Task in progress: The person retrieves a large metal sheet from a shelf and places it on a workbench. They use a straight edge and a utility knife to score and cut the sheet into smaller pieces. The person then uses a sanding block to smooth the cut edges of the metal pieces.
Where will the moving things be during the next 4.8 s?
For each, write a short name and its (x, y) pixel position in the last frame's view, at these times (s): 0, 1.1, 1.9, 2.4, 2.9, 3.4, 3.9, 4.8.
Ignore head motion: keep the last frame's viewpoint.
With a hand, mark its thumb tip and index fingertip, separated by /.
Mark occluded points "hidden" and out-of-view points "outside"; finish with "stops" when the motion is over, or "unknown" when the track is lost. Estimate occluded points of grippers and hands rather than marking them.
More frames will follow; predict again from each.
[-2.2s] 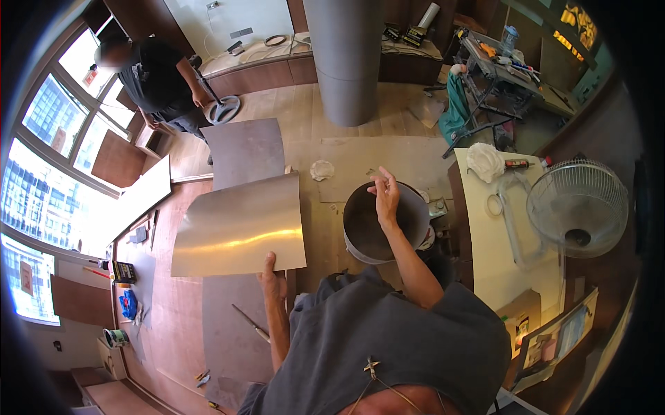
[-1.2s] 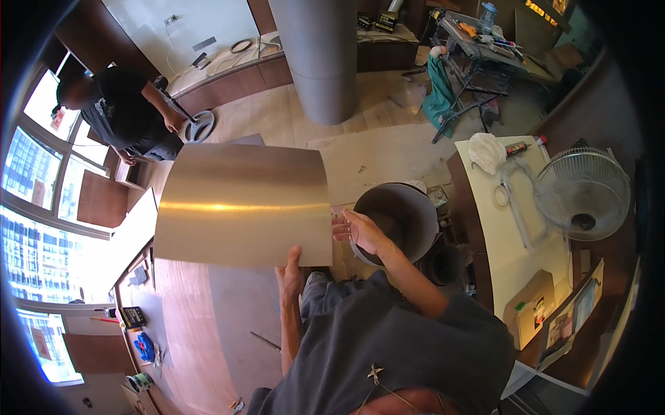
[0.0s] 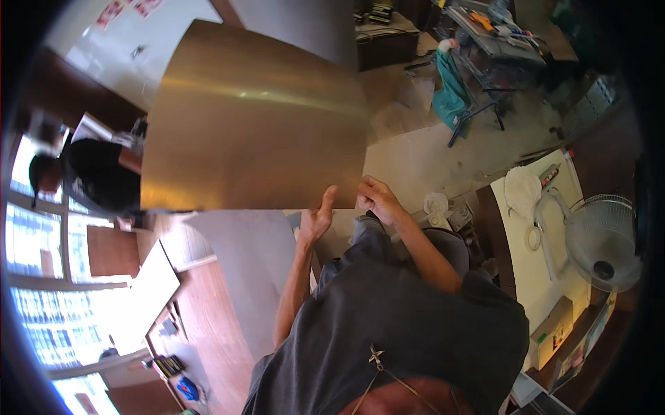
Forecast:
brushed gold metal sheet: (255, 127) outside outside outside outside outside outside outside
left hand: (331, 188)/(334, 185) (432, 53)/(430, 29) (404, 56)/(387, 44) (390, 34)/(376, 24) (384, 41)/(368, 34) (395, 6)/outside (398, 11)/(384, 5) (409, 7)/(396, 2)
right hand: (362, 185)/(358, 191) (439, 15)/(429, 10) outside outside outside outside outside outside

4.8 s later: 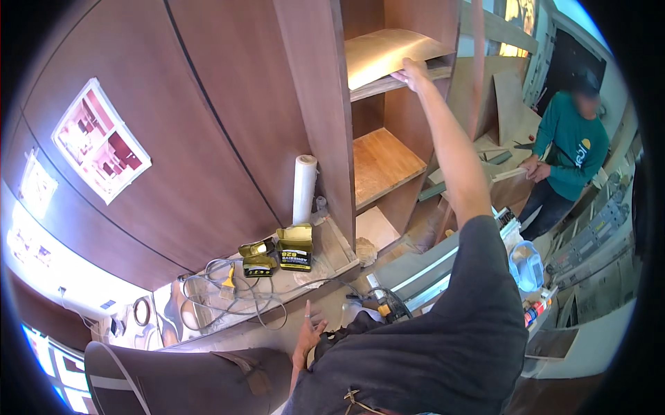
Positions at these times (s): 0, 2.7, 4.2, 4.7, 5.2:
left hand: (326, 322)/(306, 302) outside unknown

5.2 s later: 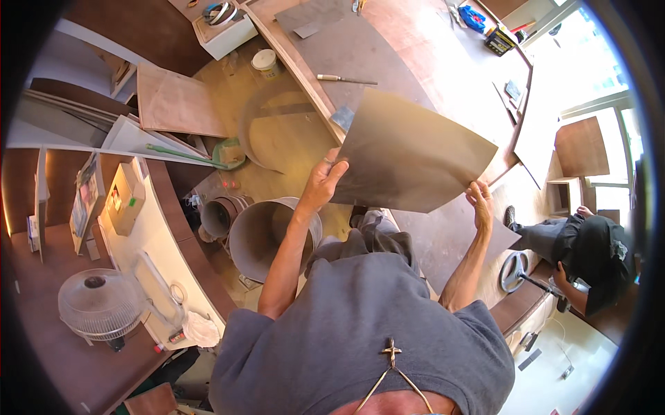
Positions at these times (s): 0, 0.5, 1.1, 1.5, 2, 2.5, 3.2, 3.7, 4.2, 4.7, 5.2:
brushed gold metal sheet: (407, 153) (393, 106) (400, 78) (392, 99) (353, 126) (342, 154) (361, 83) (361, 72) (349, 85) (357, 64) (371, 51)
left hand: (345, 164)/(349, 146) (328, 91)/(332, 79) (368, 36)/(375, 39) (372, 52)/(384, 57) (342, 78)/(356, 83) (348, 98)/(360, 106) (369, 53)/(378, 61) (369, 42)/(378, 49) (364, 56)/(373, 66) (366, 39)/(375, 46) (379, 20)/(386, 27)
right hand: (473, 184)/(472, 182) (463, 135)/(458, 136) (411, 210)/(409, 210) (340, 265)/(339, 262) (281, 274)/(285, 283) (230, 277)/(234, 282) (409, 119)/(413, 124) (256, 195)/(259, 197) (279, 153)/(281, 155) (444, 130)/(456, 150) (350, 123)/(357, 144)

